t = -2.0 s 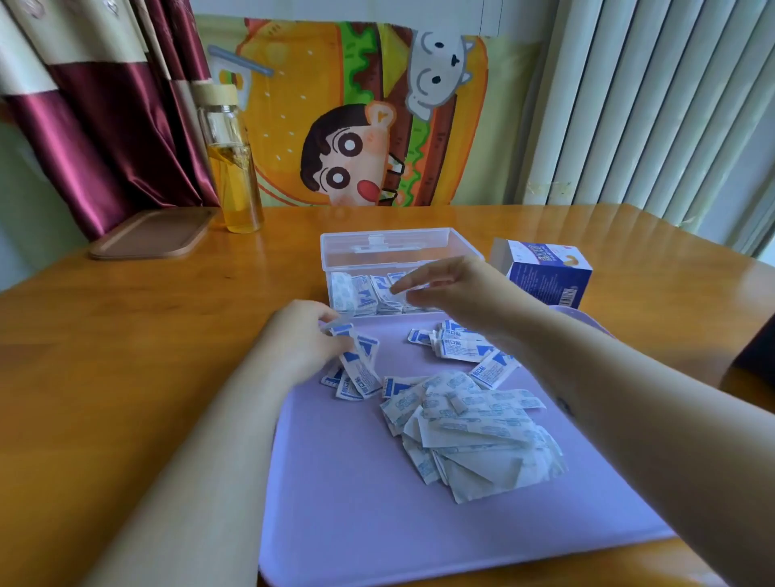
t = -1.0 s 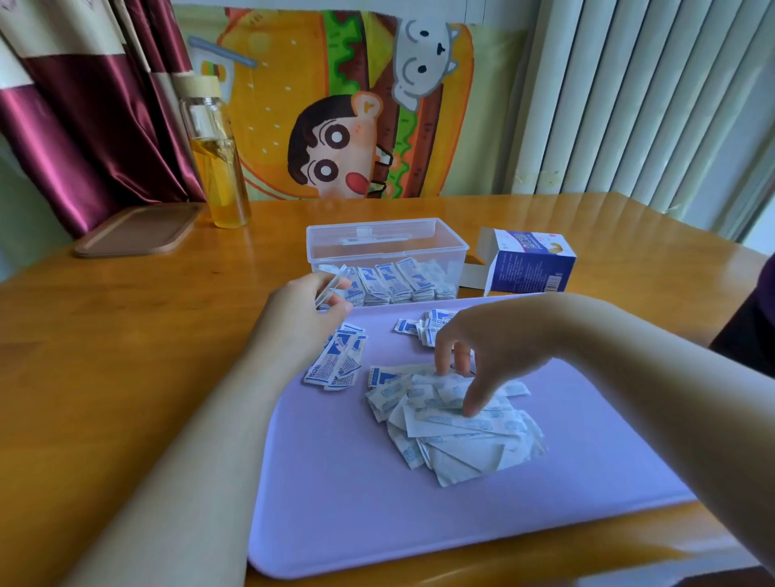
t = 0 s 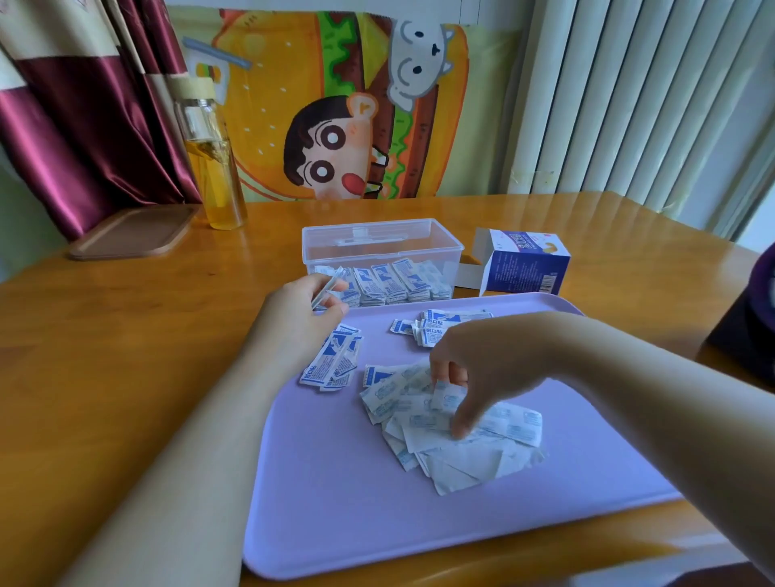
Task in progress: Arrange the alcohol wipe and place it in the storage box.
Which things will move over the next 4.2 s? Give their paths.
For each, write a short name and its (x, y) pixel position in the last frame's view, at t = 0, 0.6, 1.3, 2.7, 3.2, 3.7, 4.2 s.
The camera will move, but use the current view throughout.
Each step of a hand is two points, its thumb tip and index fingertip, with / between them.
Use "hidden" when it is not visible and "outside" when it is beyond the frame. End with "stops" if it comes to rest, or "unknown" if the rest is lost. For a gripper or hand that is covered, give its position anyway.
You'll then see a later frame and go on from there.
stack of pale printed packets: (326, 290) (344, 314) (355, 318) (327, 317) (386, 334) (397, 351) (396, 345)
long pale printed packets: (487, 414) (419, 301) (361, 301) hidden hidden hidden hidden
white paper strip packets: hidden hidden hidden (435, 382) (469, 336) (476, 343) (467, 342)
left hand: (342, 297)/(349, 284) (364, 268)/(388, 289) (385, 291)/(398, 306) (348, 299)/(350, 280) (423, 374)/(405, 357) (417, 391)/(424, 376) (425, 381)/(429, 359)
right hand: (441, 436)/(433, 386) (397, 301)/(412, 316) (364, 296)/(353, 244) (430, 398)/(418, 378) (443, 323)/(456, 327) (444, 332)/(461, 334) (436, 328)/(451, 327)

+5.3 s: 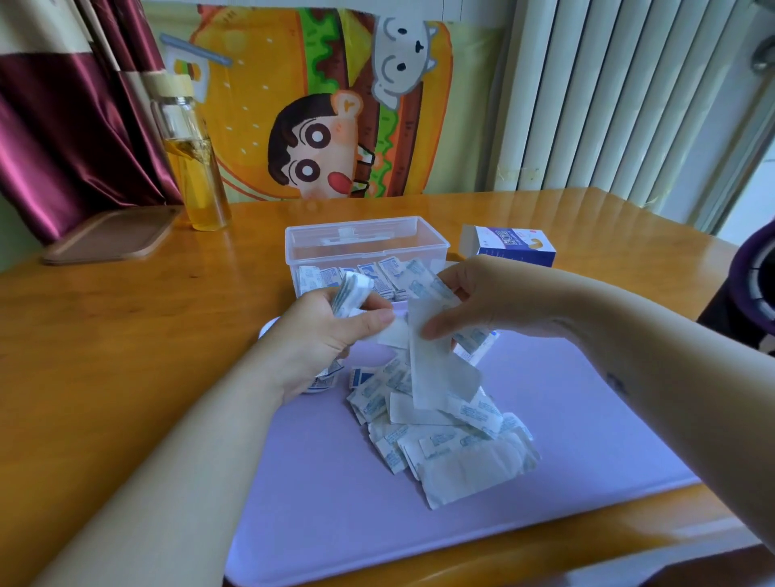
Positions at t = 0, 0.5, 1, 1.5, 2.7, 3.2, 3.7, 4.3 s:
stack of pale printed packets: (351, 295) (327, 341) (331, 339) (330, 320) (358, 298) (355, 308) (351, 317) (365, 234)
white paper strip packets: (436, 333) (355, 325) (358, 321) (333, 309) hidden hidden hidden hidden
left hand: (392, 312)/(386, 310) (326, 251)/(387, 287) (362, 281)/(386, 293) (313, 262)/(367, 282) (402, 322)/(406, 330) (400, 318)/(411, 314) (393, 312)/(407, 313) (394, 267)/(413, 275)
right hand: (416, 337)/(420, 325) (381, 280)/(384, 297) (376, 295)/(378, 299) (336, 304)/(356, 287) (333, 358)/(330, 201) (346, 281)/(333, 241) (340, 370)/(328, 279) (370, 246)/(346, 225)

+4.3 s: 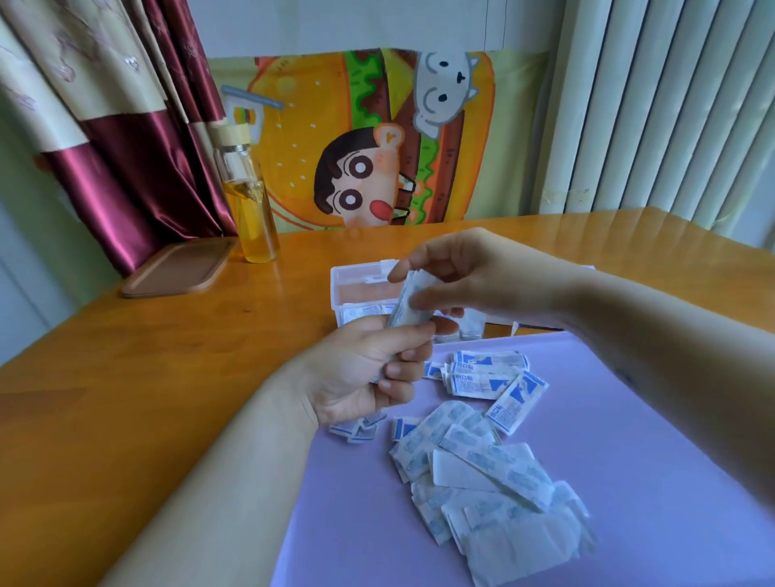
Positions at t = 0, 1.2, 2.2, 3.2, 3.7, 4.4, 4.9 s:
stack of pale printed packets: (411, 303) (465, 306) stops
stack of blue-and-white wipe packets: (357, 427) (357, 427) (357, 427) (373, 396) (383, 392) (374, 372) (393, 371)
left hand: (438, 327)/(457, 332) (450, 292)/(461, 298) (434, 371)/(447, 366) (384, 406)/(377, 402) (385, 412)/(372, 403) (345, 366)/(385, 331) (381, 378)/(398, 373)
right hand: (414, 302)/(391, 282) (449, 276)/(437, 268) (518, 395)/(480, 379) (451, 375)/(436, 361) (405, 394)/(394, 361) (375, 375)/(399, 366) (419, 342)/(431, 342)

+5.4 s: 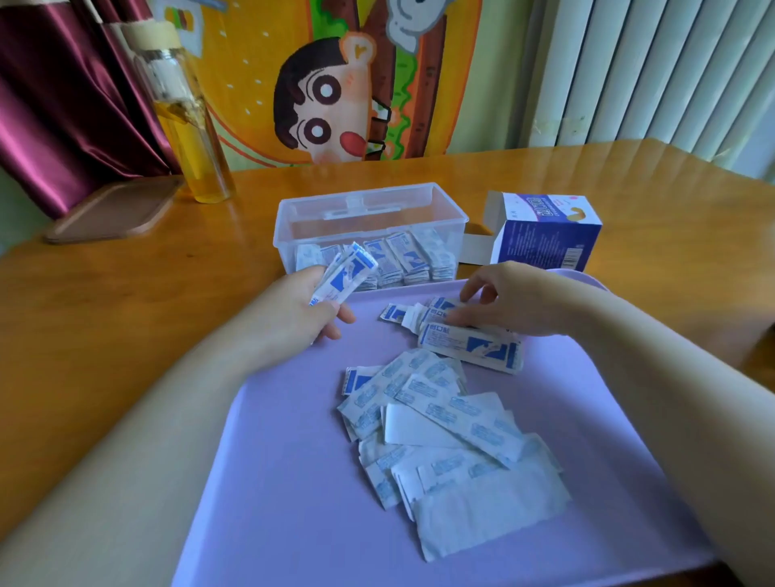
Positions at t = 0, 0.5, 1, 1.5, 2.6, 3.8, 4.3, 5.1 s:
stack of blue-and-white wipe packets: (343, 276) (348, 274) (347, 304) (334, 288) (323, 252) (322, 258) (329, 262) (342, 291)
few blue-and-white wipe packets: (442, 322) (442, 322) (442, 322) (454, 338) (389, 264) (387, 276) (384, 275) (345, 284)
left hand: (336, 294)/(356, 287) (340, 291)/(363, 283) (354, 263)/(388, 302) (350, 288)/(365, 288) (364, 278)/(358, 271) (363, 258)/(362, 233) (370, 254)/(389, 252) (384, 283)/(395, 283)
right hand: (440, 312)/(460, 302) (462, 302)/(474, 311) (387, 297)/(371, 286) (441, 358)/(437, 320) (383, 237)/(367, 250) (376, 252)/(358, 255) (364, 250)/(355, 251) (352, 252)/(356, 212)

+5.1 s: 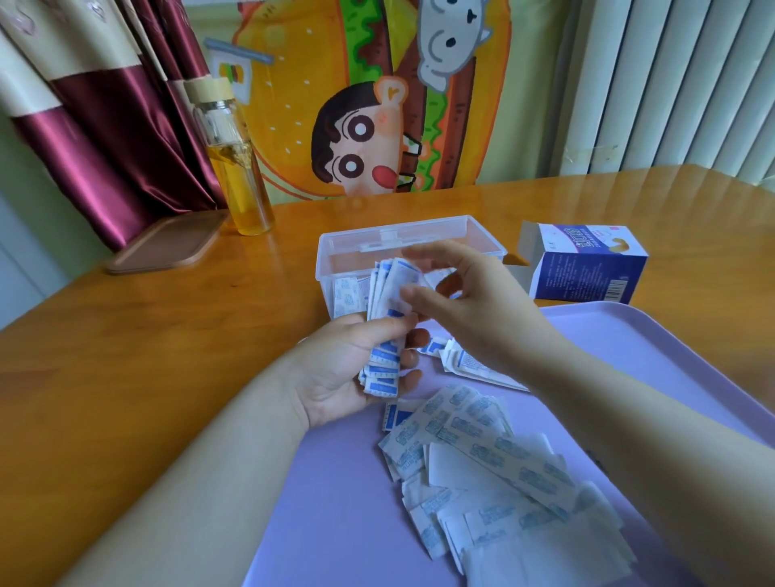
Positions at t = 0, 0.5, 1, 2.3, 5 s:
stack of blue-and-white wipe packets: (387, 327) (399, 323) (385, 330) (375, 210) (372, 297)
left hand: (426, 318)/(437, 318) (425, 336)/(433, 337) (412, 336)/(410, 345) (372, 199)/(358, 229) (347, 268)/(352, 274)
right hand: (395, 287)/(398, 247) (381, 398)/(359, 283) (375, 368)/(355, 312) (373, 207)/(376, 203) (368, 285)/(380, 284)

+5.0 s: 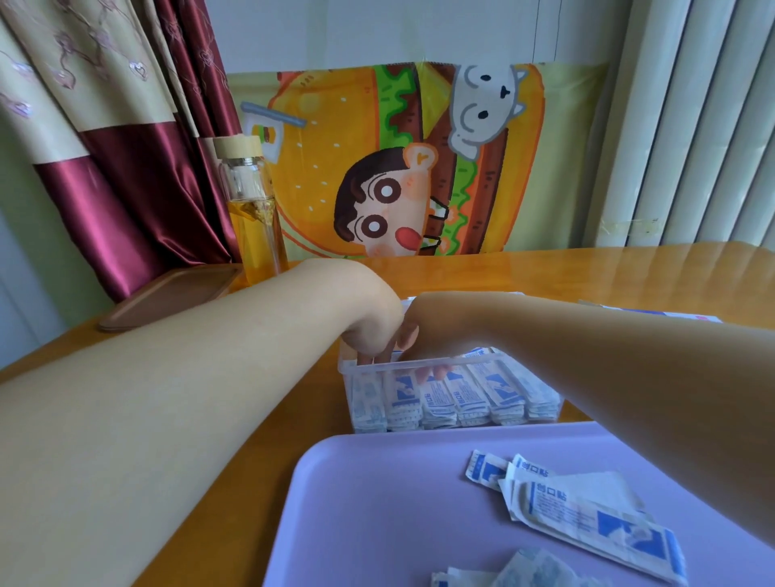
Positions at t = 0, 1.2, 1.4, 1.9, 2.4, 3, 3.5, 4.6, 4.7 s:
blue-and-white wipe packets: (603, 528) (521, 412) (480, 415) (521, 396) (450, 430) (375, 441) (412, 470) (424, 489) (408, 473)
white-backed wipe packets: (581, 487) (581, 487) (581, 487) (581, 487) (570, 485) (557, 482) (547, 411) (480, 469) (471, 451)
left hand: (375, 350)/(378, 355) (532, 425)/(541, 442) (457, 408)/(500, 425) (414, 379)/(465, 375) (412, 376)/(474, 383) (427, 399)/(444, 376) (472, 434)/(491, 426) (502, 478)/(511, 462) (469, 452)/(475, 448)
right hand: (399, 372)/(411, 369) (506, 447)/(531, 468) (475, 423)/(462, 464) (508, 402)/(509, 411) (448, 441)/(526, 507) (564, 524)/(560, 475) (566, 454)/(540, 458) (497, 455)/(465, 460) (496, 439)/(476, 429)

